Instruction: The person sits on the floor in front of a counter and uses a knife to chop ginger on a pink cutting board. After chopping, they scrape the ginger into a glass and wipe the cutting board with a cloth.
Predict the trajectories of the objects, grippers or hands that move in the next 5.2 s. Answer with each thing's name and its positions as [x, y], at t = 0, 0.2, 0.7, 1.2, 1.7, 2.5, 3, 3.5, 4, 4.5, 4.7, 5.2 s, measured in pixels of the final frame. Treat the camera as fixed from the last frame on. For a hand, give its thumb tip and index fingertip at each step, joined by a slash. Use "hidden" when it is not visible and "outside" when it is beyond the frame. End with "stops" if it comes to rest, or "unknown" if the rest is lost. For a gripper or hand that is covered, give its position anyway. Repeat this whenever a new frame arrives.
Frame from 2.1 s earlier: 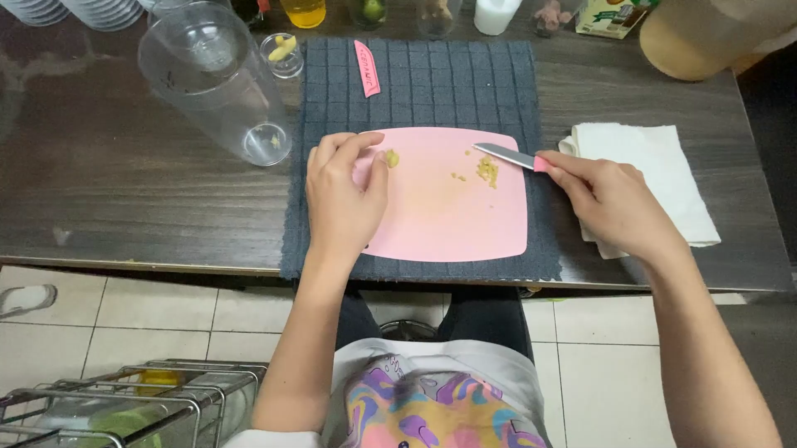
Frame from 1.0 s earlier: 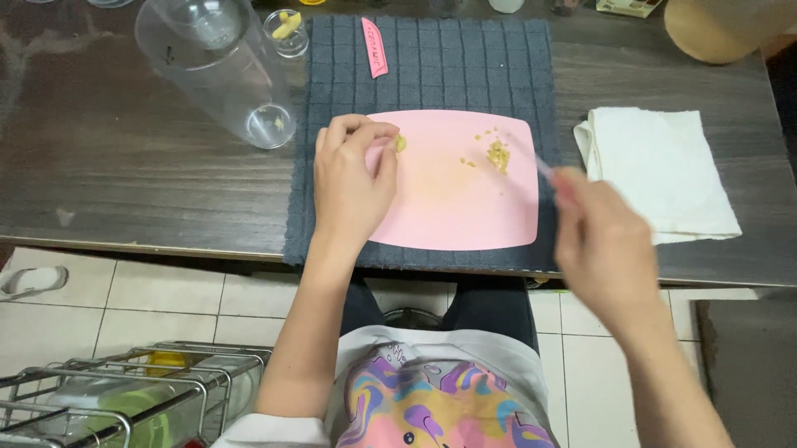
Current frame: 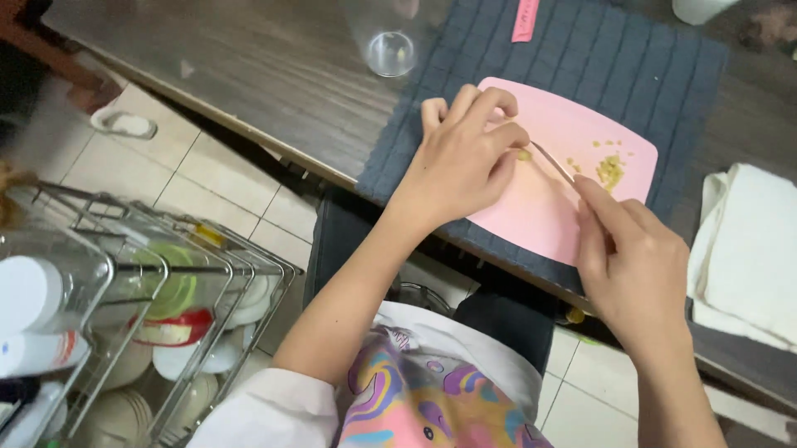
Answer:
small knife with pink handle: [567, 177] [570, 176] [571, 177] [562, 183] [544, 185] [557, 205] [566, 186] [546, 190] [539, 184] [561, 193] [559, 191] [556, 180]
left hand: [507, 147]/[515, 153] [522, 147]/[513, 160] [532, 166]/[517, 169] [509, 167]/[509, 164] [512, 163]/[508, 171] [512, 162]/[509, 181] [509, 162]/[505, 182] [509, 162]/[509, 181] [506, 162]/[508, 184] [508, 163]/[507, 182] [511, 163]/[507, 182] [506, 165]/[508, 174]
right hand: [591, 213]/[578, 182] [594, 207]/[580, 179] [588, 202]/[578, 182] [585, 215]/[569, 185] [576, 227]/[554, 187] [594, 247]/[567, 203] [602, 228]/[576, 185] [579, 233]/[555, 190] [576, 226]/[548, 183] [598, 238]/[571, 196] [596, 232]/[569, 190] [589, 221]/[565, 178]

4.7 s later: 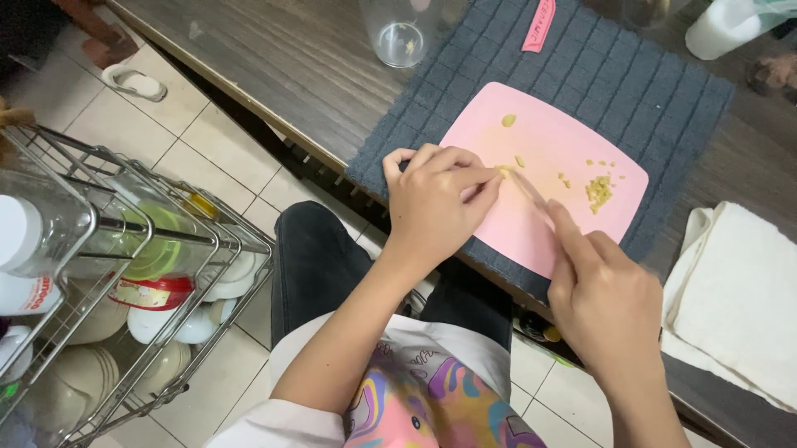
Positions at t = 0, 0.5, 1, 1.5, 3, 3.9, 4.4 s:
small knife with pink handle: [543, 205] [542, 194] [533, 202] [534, 203] [547, 215] [532, 213] [539, 221]
yellow ginger slice: [502, 173] [502, 175] [499, 175] [501, 176] [505, 178] [503, 186] [504, 189]
left hand: [498, 170]/[493, 189] [494, 172]/[495, 181] [496, 172]/[492, 182] [494, 169]/[495, 183] [498, 187]/[501, 181] [489, 186]/[495, 205] [490, 186]/[496, 203]
right hand: [573, 251]/[552, 206] [568, 239]/[551, 194] [566, 252]/[543, 202] [566, 250]/[542, 202] [577, 259]/[554, 214] [557, 255]/[536, 208] [567, 271]/[549, 222]

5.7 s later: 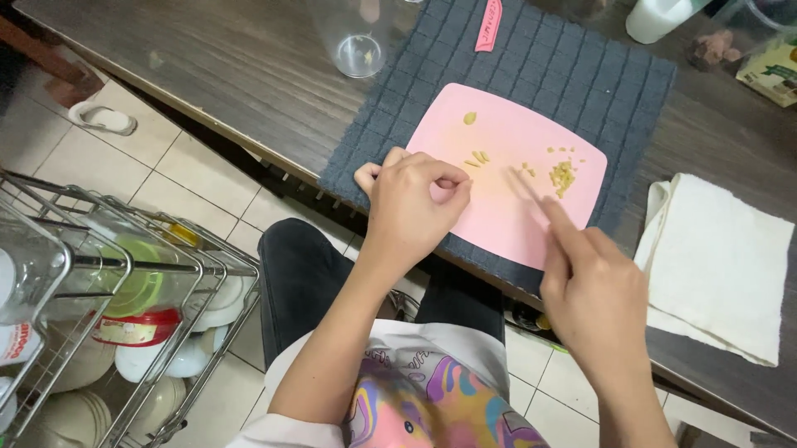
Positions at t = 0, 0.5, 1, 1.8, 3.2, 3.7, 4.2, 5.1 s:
small knife with pink handle: [537, 200] [504, 211] [501, 213] [524, 208] [545, 199] [501, 217] [498, 216] [528, 201]
yellow ginger slice: [471, 182] [469, 183] [469, 183] [471, 183] [468, 185] [469, 186] [469, 185] [473, 163]
left hand: [457, 185]/[462, 205] [460, 181]/[465, 202] [457, 182]/[460, 205] [455, 184]/[462, 206] [449, 186]/[455, 210] [456, 185]/[464, 203] [451, 187]/[463, 209] [457, 166]/[465, 162]
right hand: [558, 242]/[545, 203] [534, 255]/[515, 211] [530, 258]/[511, 213] [543, 252]/[532, 208] [565, 239]/[550, 197] [526, 264]/[509, 214] [526, 263]/[508, 215] [551, 245]/[535, 201]

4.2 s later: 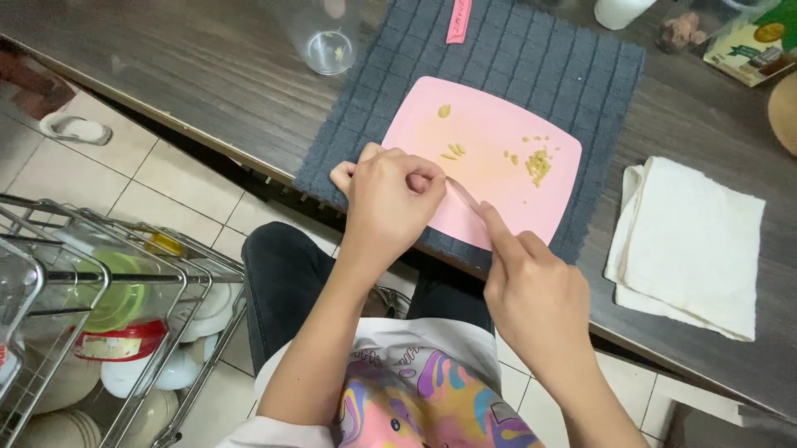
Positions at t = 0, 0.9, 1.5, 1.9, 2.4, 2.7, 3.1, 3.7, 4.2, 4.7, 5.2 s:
small knife with pink handle: [477, 208] [505, 192] [507, 194] [489, 199] [481, 198] [500, 192] [483, 199] [479, 197] [497, 193] [480, 201] [491, 198]
yellow ginger slice: [446, 178] [449, 156] [455, 167] [456, 171] [456, 169] [455, 170] stops
left hand: [428, 181]/[441, 202] [433, 159]/[441, 155] [437, 170]/[446, 184] [439, 172]/[445, 189] [440, 171]/[445, 189] [440, 172]/[443, 194] [446, 176]/[444, 176] [441, 178]/[440, 181] stops
right hand: [506, 253]/[486, 206] [529, 234]/[512, 191] [530, 236]/[515, 193] [515, 241]/[495, 197] [508, 243]/[491, 200] [523, 237]/[508, 192] [509, 240]/[491, 202] [507, 241]/[488, 201] [516, 236]/[500, 194] [507, 244]/[488, 204] [513, 239]/[496, 197]

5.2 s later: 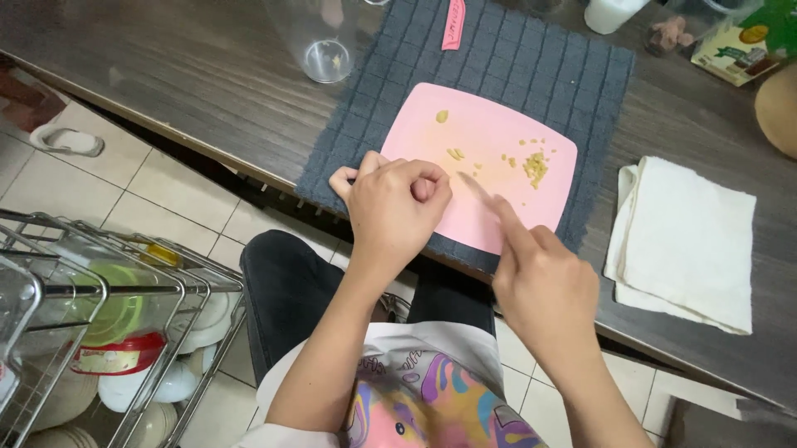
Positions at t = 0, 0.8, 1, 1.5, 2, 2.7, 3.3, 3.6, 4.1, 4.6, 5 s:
yellow ginger slice: [450, 179] [449, 181] [448, 181] [447, 180] [446, 181] [453, 155] [454, 172] stops
left hand: [439, 184]/[439, 190] [438, 185]/[438, 191] [438, 185]/[438, 191] [436, 188]/[436, 191] [439, 188]/[439, 188] [442, 167]/[446, 155] [441, 178]/[440, 181] stops

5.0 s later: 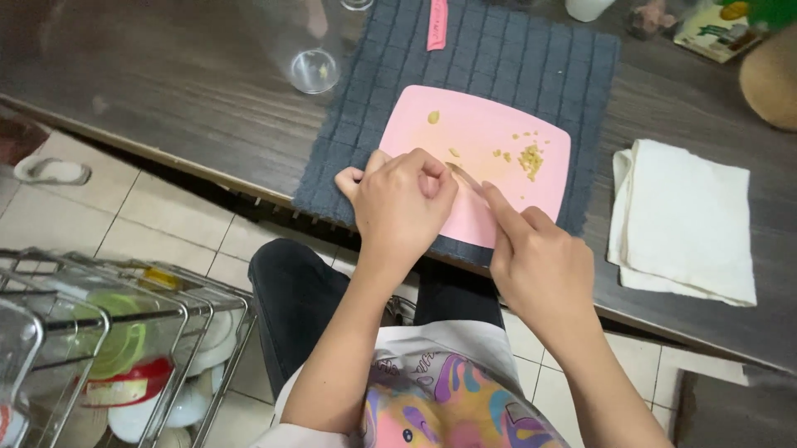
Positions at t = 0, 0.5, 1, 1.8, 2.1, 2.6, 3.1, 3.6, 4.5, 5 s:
small knife with pink handle: [478, 188] [475, 192] [525, 184] [503, 201] [478, 208] [471, 207] [490, 204] [461, 215] [494, 217] [469, 221]
left hand: [444, 178]/[438, 185] [441, 177]/[437, 186] [436, 177]/[433, 183] [435, 179]/[441, 177] [438, 180]/[440, 184] [438, 179]/[438, 186] [438, 174]/[443, 177] [429, 178]/[445, 157] [447, 155]/[453, 148] [443, 150]/[442, 154]
right hand: [505, 227]/[484, 190] [500, 235]/[485, 198] [543, 227]/[532, 190] [514, 240]/[506, 201] [496, 248]/[485, 212] [487, 245]/[479, 209] [503, 243]/[498, 206] [475, 256]/[467, 220] [507, 246]/[500, 221] [489, 245]/[481, 221]

